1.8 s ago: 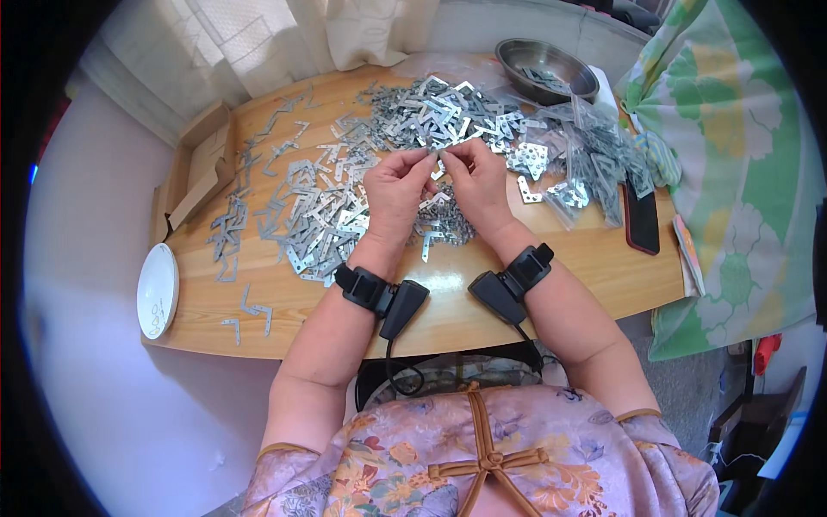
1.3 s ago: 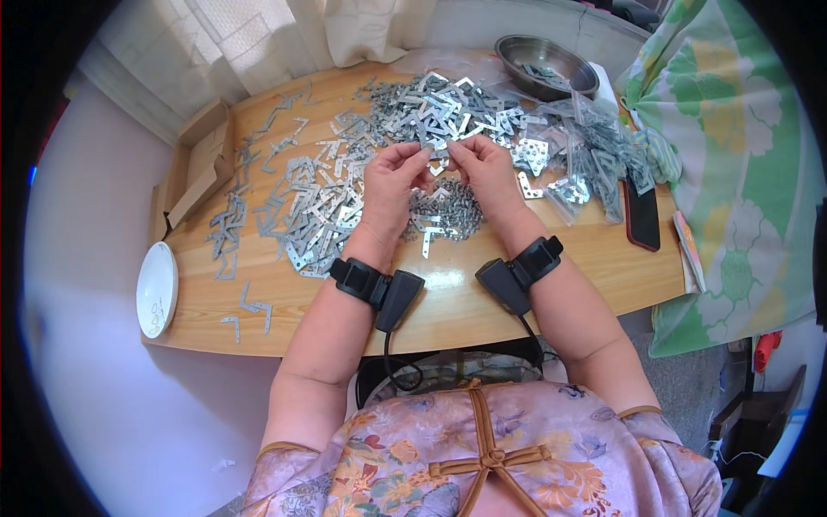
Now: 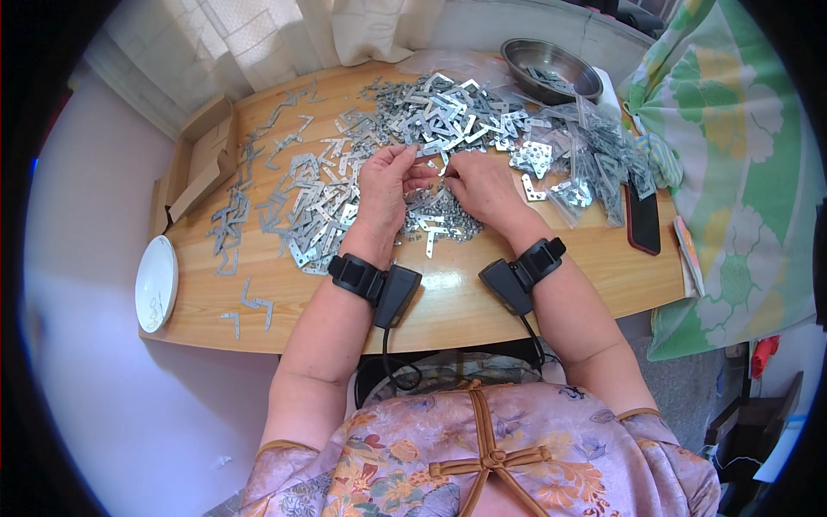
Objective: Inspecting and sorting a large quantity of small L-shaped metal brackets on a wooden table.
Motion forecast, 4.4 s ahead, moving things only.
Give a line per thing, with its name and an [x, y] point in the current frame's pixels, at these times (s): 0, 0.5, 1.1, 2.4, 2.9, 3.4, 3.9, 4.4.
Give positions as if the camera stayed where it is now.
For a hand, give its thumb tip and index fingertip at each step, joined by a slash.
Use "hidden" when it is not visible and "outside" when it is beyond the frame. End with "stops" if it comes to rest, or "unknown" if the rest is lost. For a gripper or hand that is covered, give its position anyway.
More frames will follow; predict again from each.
right hand: [451, 182]/[456, 178] [453, 158]/[453, 156] stops

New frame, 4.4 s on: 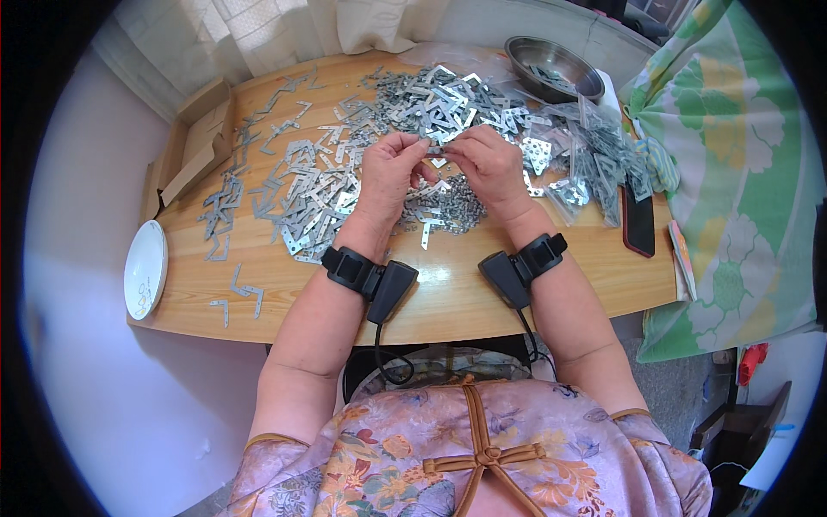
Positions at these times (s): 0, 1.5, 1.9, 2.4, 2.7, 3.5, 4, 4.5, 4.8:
left hand: [428, 141]/[429, 144] [423, 140]/[426, 142] [424, 140]/[428, 143] [428, 144]/[432, 146] [417, 157]/[415, 153] [406, 193]/[402, 181] [409, 175]/[405, 168] [409, 146]/[409, 149] [415, 147]/[415, 151]
right hand: [453, 155]/[455, 149] [448, 154]/[449, 144] [446, 156]/[451, 148] [461, 141]/[460, 145] [473, 139]/[471, 145] [461, 152]/[459, 146] [475, 150]/[462, 136] [459, 168]/[445, 136] [457, 158]/[450, 140]

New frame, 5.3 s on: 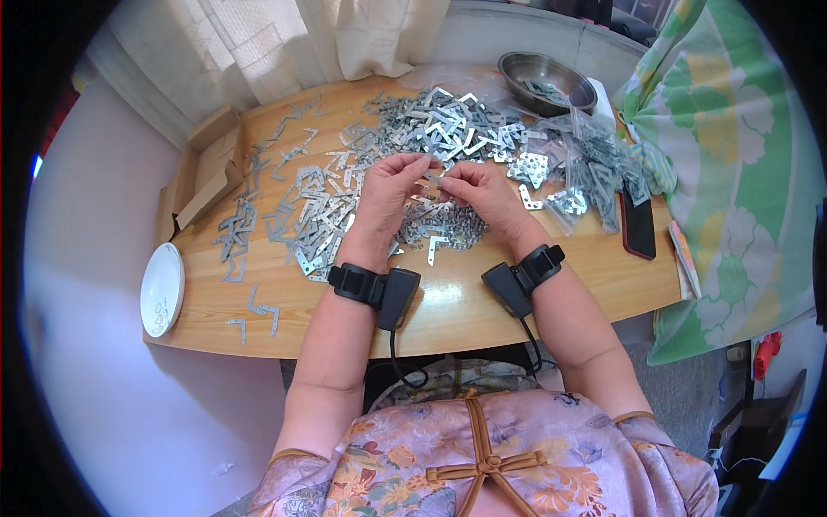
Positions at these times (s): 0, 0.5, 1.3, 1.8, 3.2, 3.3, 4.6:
small L-shaped metal bracket: [433, 178] [422, 172] [423, 163] [419, 167] [441, 167] stops
left hand: [425, 159]/[430, 160] [411, 154]/[417, 158] [425, 164]/[428, 161] [429, 165]/[431, 168] [434, 168]/[444, 177] stops
right hand: [445, 182]/[444, 191] [460, 191]/[458, 187] [455, 192]/[454, 184] [456, 183]/[454, 177] [458, 173]/[460, 167] stops

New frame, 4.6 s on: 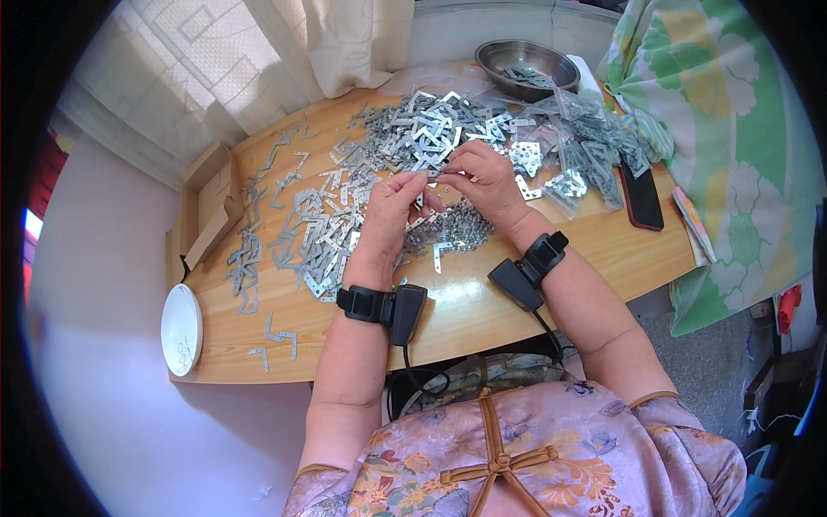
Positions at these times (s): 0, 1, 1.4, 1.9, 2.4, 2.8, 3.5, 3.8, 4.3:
left hand: [425, 172]/[435, 187] [428, 177]/[443, 178] [429, 178]/[442, 177] [438, 184]/[450, 174] [432, 180]/[443, 169] [433, 181]/[444, 167] [433, 178]/[443, 166] [441, 182]/[444, 162] [420, 173]/[425, 167]
right hand: [447, 175]/[449, 169] [446, 174]/[449, 168] [448, 174]/[449, 167] [446, 173]/[445, 166] [446, 172]/[447, 162] [447, 172]/[450, 165] [452, 167]/[453, 160] [450, 164]/[457, 161] [471, 177]/[468, 172]

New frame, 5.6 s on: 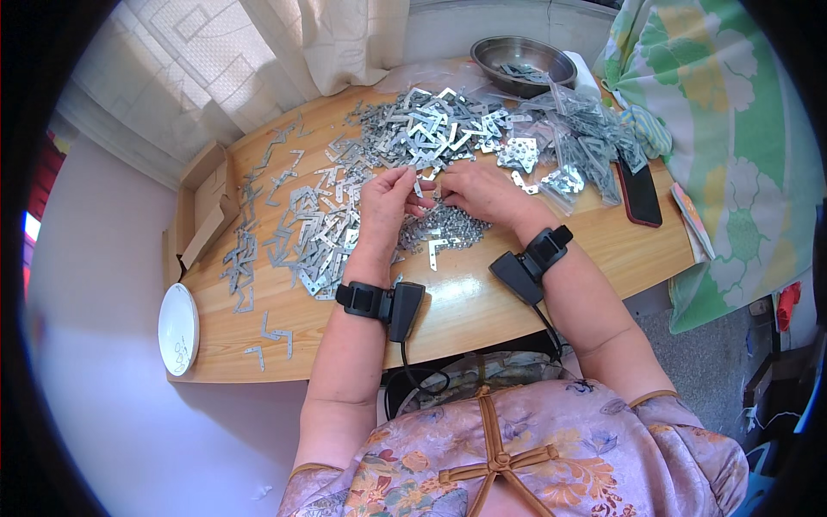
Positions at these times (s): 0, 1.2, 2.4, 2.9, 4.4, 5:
right hand: [452, 200]/[452, 196] [446, 170]/[446, 164] stops

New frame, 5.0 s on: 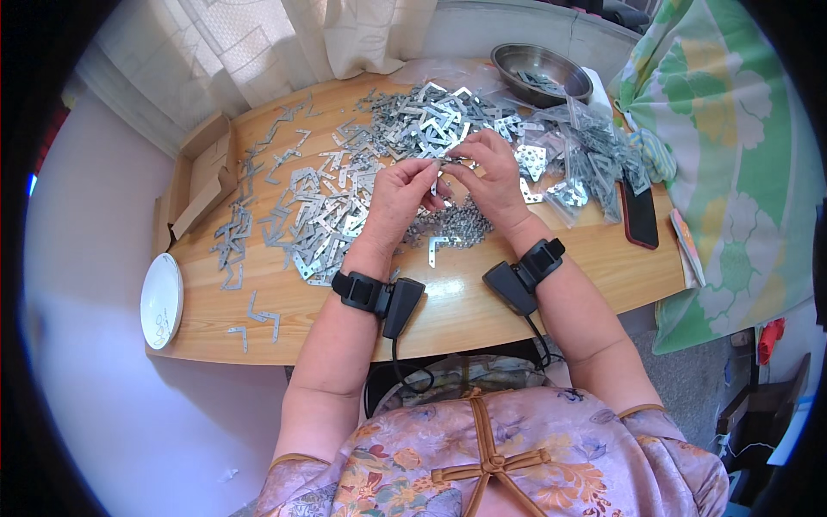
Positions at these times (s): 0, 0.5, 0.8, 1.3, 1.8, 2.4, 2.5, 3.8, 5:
small L-shaped metal bracket: [438, 169] [439, 163] [443, 163] [443, 161] [441, 160] [438, 159] [437, 159] [419, 160] [432, 168]
left hand: [436, 166]/[446, 170] [437, 167]/[444, 165] [443, 172]/[446, 161] [443, 170]/[444, 161] [448, 172]/[445, 168] [438, 167]/[438, 160] [436, 166]/[436, 158] [418, 159]/[425, 162] [423, 162]/[429, 164]
right hand: [451, 168]/[459, 160] [456, 161]/[458, 157] [454, 161]/[459, 157] [452, 160]/[460, 160] [446, 164]/[454, 166] [446, 157]/[455, 163] [449, 155]/[458, 161] [490, 178]/[490, 177] [450, 179]/[451, 172]

